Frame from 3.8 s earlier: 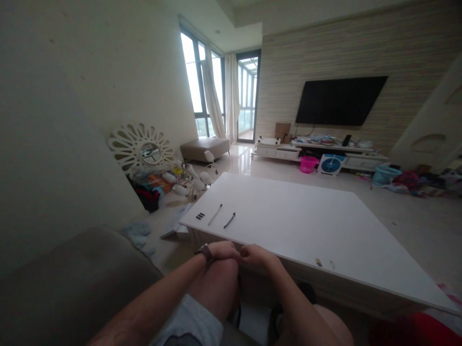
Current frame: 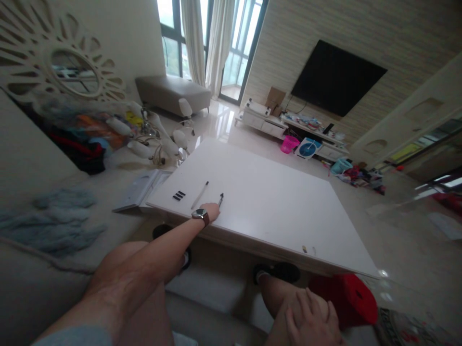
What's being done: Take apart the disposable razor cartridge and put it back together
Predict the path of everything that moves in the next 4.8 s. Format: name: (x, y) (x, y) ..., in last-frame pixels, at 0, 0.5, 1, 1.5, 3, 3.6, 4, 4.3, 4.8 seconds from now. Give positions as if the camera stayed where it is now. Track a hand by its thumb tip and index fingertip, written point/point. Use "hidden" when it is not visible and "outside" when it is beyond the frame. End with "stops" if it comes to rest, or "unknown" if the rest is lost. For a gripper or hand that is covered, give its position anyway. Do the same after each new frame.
grey and black razor handle: (220, 201) (249, 206) (249, 205) (257, 223) (262, 212) (255, 217) stops
black razor cartridge with green strip: (180, 193) (180, 193) (180, 193) (180, 193) (243, 205) (242, 210) stops
pair of black razor cartridges: (178, 197) (178, 197) (178, 197) (178, 197) (246, 207) (244, 217) stops
left hand: (220, 215)/(217, 211) (245, 217)/(242, 222) (247, 219)/(249, 221) (251, 238)/(249, 240) (247, 212)/(249, 204) (244, 211)/(246, 211) (246, 214)/(246, 213) (243, 212)/(243, 214) (241, 212)/(242, 215)
right hand: (293, 310)/(290, 301) (290, 284)/(289, 271) (252, 201)/(244, 203) (263, 211)/(255, 222) (251, 207)/(249, 206) (248, 212)/(244, 219) stops

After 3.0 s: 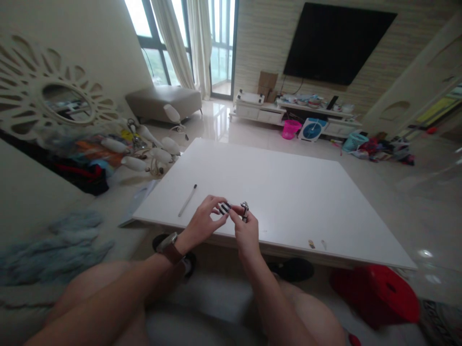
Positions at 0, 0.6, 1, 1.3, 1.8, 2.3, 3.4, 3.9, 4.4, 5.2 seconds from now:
grey and black razor handle: (245, 212) (234, 220) (233, 221) (231, 222) (231, 222) (233, 220) (248, 216) (261, 215) (264, 214) (242, 216)
black razor cartridge with green strip: (227, 206) (225, 212) (226, 213) (226, 215) (225, 215) (226, 213) (236, 216) (249, 214) (250, 213) (228, 212)
pair of black razor cartridges: (222, 210) (220, 222) (220, 224) (218, 225) (219, 225) (219, 223) (197, 190) (183, 195) (170, 200) (170, 200)
left hand: (227, 215)/(229, 205) (223, 214)/(226, 213) (225, 217)/(226, 215) (223, 215)/(222, 217) (221, 215)/(222, 218) (220, 211)/(220, 213) (201, 194)/(200, 192) unknown
right hand: (230, 208)/(231, 207) (227, 215)/(226, 222) (228, 217)/(228, 225) (226, 218)/(226, 227) (226, 218)/(226, 226) (227, 215)/(227, 224) (240, 210)/(240, 215) (251, 208)/(252, 209) (252, 206)/(254, 206) (233, 211)/(237, 213)

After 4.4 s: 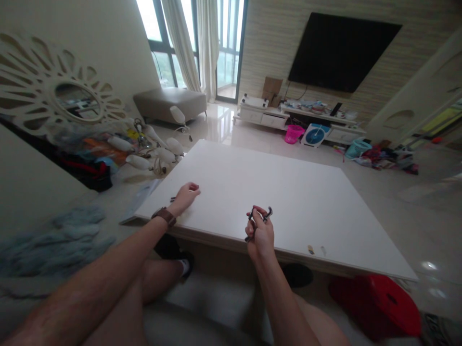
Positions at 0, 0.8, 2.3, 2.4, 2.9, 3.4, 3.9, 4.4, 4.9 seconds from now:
grey and black razor handle: (264, 217) (245, 218) (234, 218) stops
black razor cartridge with green strip: (250, 215) (228, 214) (223, 207) (223, 207) (225, 210) stops
right hand: (253, 208)/(254, 209) (234, 213)/(237, 215) (231, 217)/(234, 218) (231, 218)/(234, 218) (230, 219)/(233, 219) (229, 220)/(232, 221) stops

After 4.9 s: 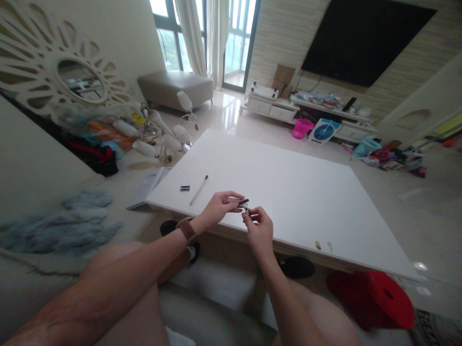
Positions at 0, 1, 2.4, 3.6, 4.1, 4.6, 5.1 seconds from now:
grey and black razor handle: (248, 212) (250, 216) (249, 214) (251, 214) (252, 217) (249, 223) (242, 231)
black razor cartridge with green strip: (243, 202) (245, 203) (243, 201) (243, 200) (240, 202) (253, 201) (244, 205)
left hand: (244, 203)/(245, 199) (246, 205)/(243, 205) (244, 204)/(242, 199) (241, 200)/(239, 195) (239, 204)/(235, 195) (244, 207)/(244, 197) (245, 209)/(245, 204)
right hand: (244, 212)/(247, 216) (244, 213)/(244, 219) (245, 213)/(244, 216) (246, 211)/(245, 212) (245, 213)/(244, 212) (251, 207)/(247, 207) (244, 213)/(241, 217)

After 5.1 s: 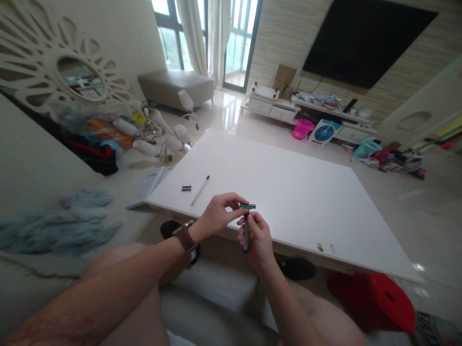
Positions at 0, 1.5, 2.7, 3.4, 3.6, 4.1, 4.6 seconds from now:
grey and black razor handle: (246, 233) (252, 289) stops
black razor cartridge with green strip: (248, 207) (256, 248) (253, 247) stops
left hand: (249, 210)/(249, 205) (257, 254)/(259, 243) stops
right hand: (248, 214)/(245, 218) (260, 266)/(244, 268) (256, 274)/(238, 267) (254, 273)/(237, 262) (255, 272)/(237, 262) (256, 272)/(241, 267) (257, 269)/(240, 267)

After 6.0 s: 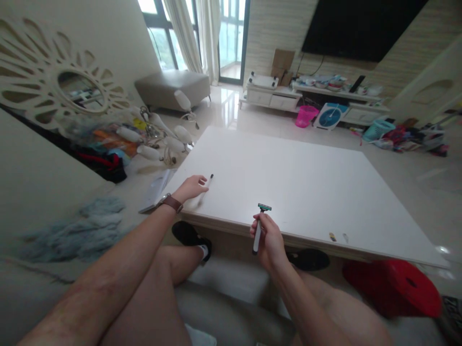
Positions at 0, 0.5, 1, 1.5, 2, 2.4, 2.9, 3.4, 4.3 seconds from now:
grey and black razor handle: (258, 234) (255, 227) (251, 233) (254, 229) stops
black razor cartridge with green strip: (265, 207) (257, 206) (253, 210) (254, 207) stops
left hand: (211, 189)/(210, 183) (256, 210)/(257, 202) (252, 212)/(254, 212) (245, 202)/(247, 199) (250, 208)/(251, 208) stops
right hand: (259, 212)/(255, 217) (253, 210)/(251, 214) (251, 212)/(248, 217) (251, 213)/(252, 216) (252, 213)/(247, 219) stops

